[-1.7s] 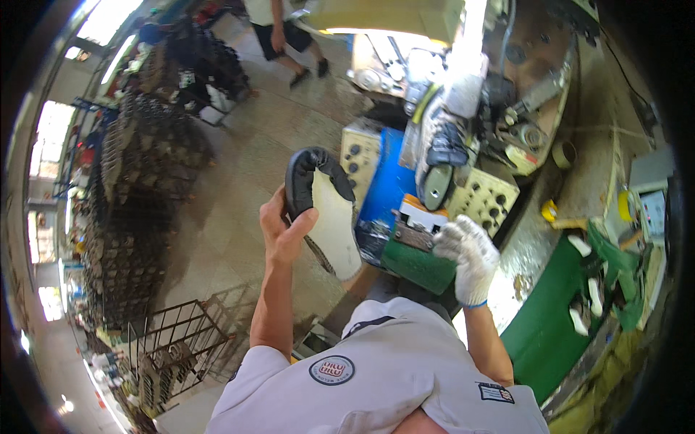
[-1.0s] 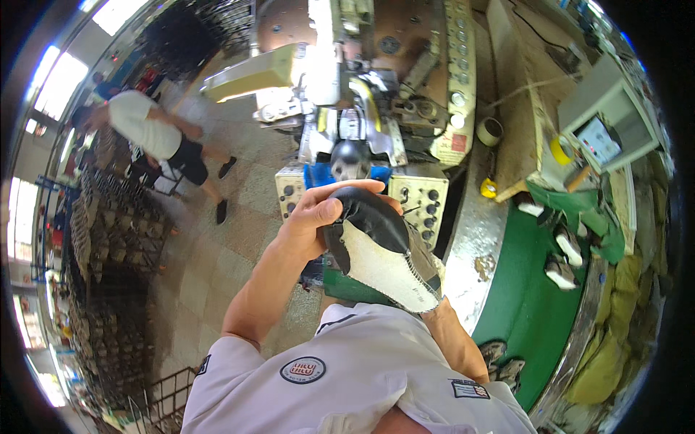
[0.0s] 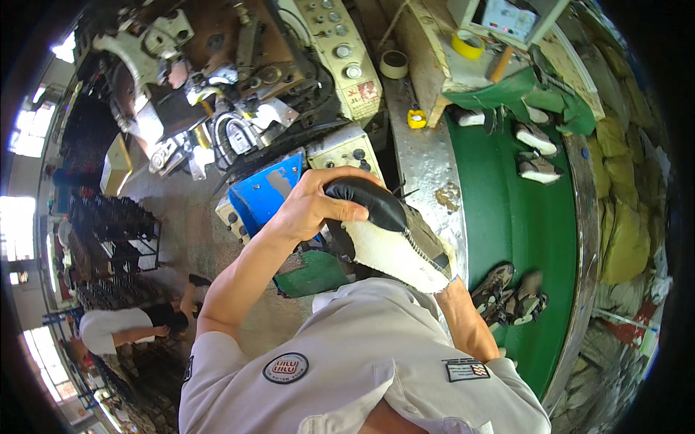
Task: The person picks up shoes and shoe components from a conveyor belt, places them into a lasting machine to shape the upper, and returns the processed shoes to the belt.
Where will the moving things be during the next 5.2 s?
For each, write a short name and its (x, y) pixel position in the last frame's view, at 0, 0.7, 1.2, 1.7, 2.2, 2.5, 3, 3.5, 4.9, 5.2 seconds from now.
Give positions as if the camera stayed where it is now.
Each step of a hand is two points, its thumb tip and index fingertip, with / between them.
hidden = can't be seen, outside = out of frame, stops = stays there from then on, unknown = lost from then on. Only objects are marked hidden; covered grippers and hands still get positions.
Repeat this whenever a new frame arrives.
grey and black shoe on a last: (386, 237) (501, 241) (493, 255) stops
grey and black shoe on a last: (246, 175) (246, 175) (246, 175) hidden hidden hidden hidden hidden hidden (282, 242)
grey and black shoe on a last: (538, 168) (538, 168) (536, 169) (516, 181) (326, 187) (253, 190) (227, 168) (226, 167) (241, 186) (233, 181)
left hand: (366, 214)/(377, 185) (302, 226)/(292, 219) (297, 233)/(298, 229) (304, 236)/(300, 232) (291, 173)/(296, 169) (242, 186)/(242, 179) (231, 178)/(234, 169) (234, 179)/(253, 178) (239, 185)/(261, 181) (295, 255)/(280, 257)
right hand: (431, 236)/(411, 227) (493, 254)/(507, 258) (529, 172)/(526, 186) (523, 196)/(510, 185) (372, 177)/(353, 179) (289, 172)/(284, 166) (260, 149)/(259, 149) (264, 155)/(260, 155) (285, 153)/(286, 161) (399, 190)/(382, 185)

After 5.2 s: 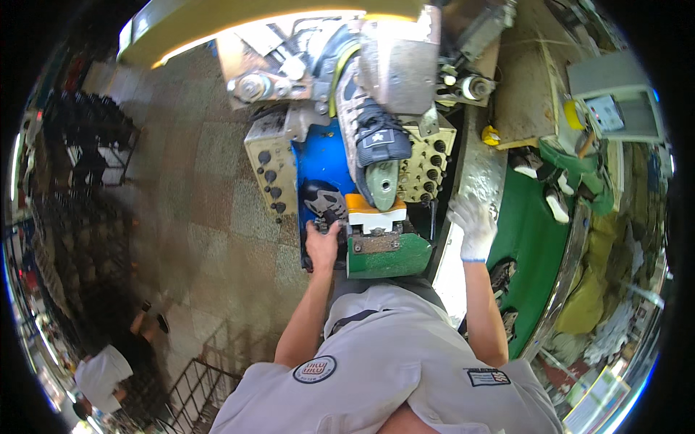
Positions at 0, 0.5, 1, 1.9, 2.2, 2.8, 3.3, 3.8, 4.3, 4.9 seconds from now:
grey and black shoe on a last: (324, 206) (325, 211) (311, 226) (432, 236) (433, 233) (431, 221) (429, 249) (423, 252) (426, 246) (434, 238)
left hand: (335, 225)/(310, 220) (337, 230)/(320, 219) (353, 318)/(290, 252) (510, 252)/(512, 208) (508, 239)/(498, 204) (494, 200)/(491, 188) (510, 241)/(508, 230) (500, 244)/(496, 232) (514, 217)/(506, 222) (508, 216)/(503, 195)
right hand: (489, 210)/(470, 194) (466, 204)/(462, 192) (401, 308)/(419, 212) (470, 278)/(508, 246) (473, 278)/(507, 244) (453, 290)/(490, 249) (499, 228)/(485, 219) (494, 233)/(483, 228) (502, 226)/(487, 219) (510, 226)/(501, 221)

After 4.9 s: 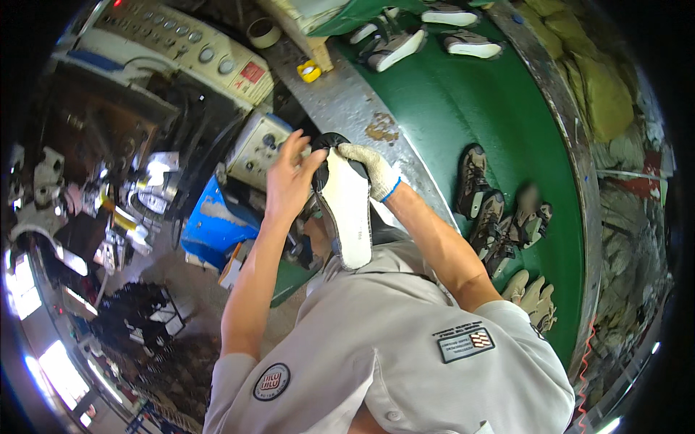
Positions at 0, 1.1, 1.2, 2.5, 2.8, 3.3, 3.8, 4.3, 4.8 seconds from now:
grey and black shoe on a last: (343, 202) (462, 143) stops
grey and black shoe on a last: (184, 285) (184, 285) (184, 285) hidden hidden hidden hidden hidden (230, 268)
grey and black shoe on a last: (392, 48) (398, 49) (401, 49) (167, 235) (171, 228) (172, 227) (177, 228) (173, 236) (173, 234)
left hand: (313, 153)/(301, 139) (263, 253)/(255, 248) (263, 252)/(255, 247) (169, 244)/(165, 240) (175, 239)/(187, 221) (171, 236)/(188, 218) (177, 232)/(191, 220) (170, 238)/(183, 224) (261, 261)/(255, 269)
right hand: (345, 148)/(334, 153) (385, 52)/(399, 63) (386, 51)/(398, 60) (177, 208)/(175, 208) (178, 205)/(175, 207) (183, 201)/(180, 206) (184, 200)/(183, 206) (176, 199)/(176, 210) (284, 166)/(268, 169)

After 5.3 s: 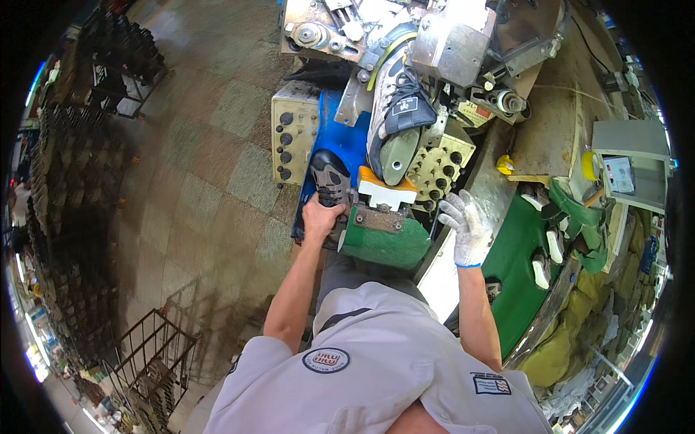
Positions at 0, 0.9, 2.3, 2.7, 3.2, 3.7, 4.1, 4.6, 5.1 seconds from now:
grey and black shoe on a last: (329, 187) (517, 274) (483, 304) (480, 311) stops
grey and black shoe on a last: (397, 111) (397, 111) (397, 111) (336, 182) (309, 159) (446, 209) (476, 237) (482, 323) (470, 313)
left hand: (342, 205)/(326, 196) (503, 229)/(492, 209) (326, 191)/(327, 187) (339, 204)/(332, 200) (294, 187)/(296, 144) (423, 136)/(443, 120) (512, 209)/(510, 197) (494, 242)/(483, 234) (452, 236)/(447, 230)
right hand: (471, 206)/(462, 194) (524, 241)/(506, 210) (478, 290)/(482, 287) (464, 269)/(475, 261) (408, 242)/(449, 197) (426, 255)/(486, 233) (459, 281)/(507, 275) (486, 348)/(483, 331) (515, 325)/(510, 328)

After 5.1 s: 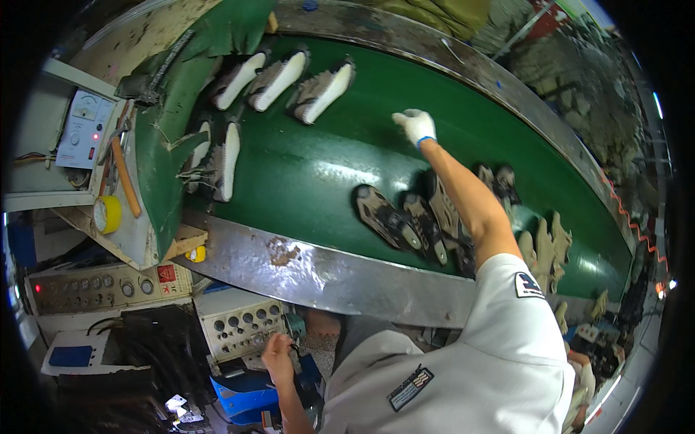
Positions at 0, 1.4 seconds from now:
grey and black shoe on a last: (323, 91) (251, 389)
left hand: (282, 338)/(281, 334) (231, 429)/(229, 424)
right hand: (395, 114)/(404, 112) (228, 415)/(229, 411)

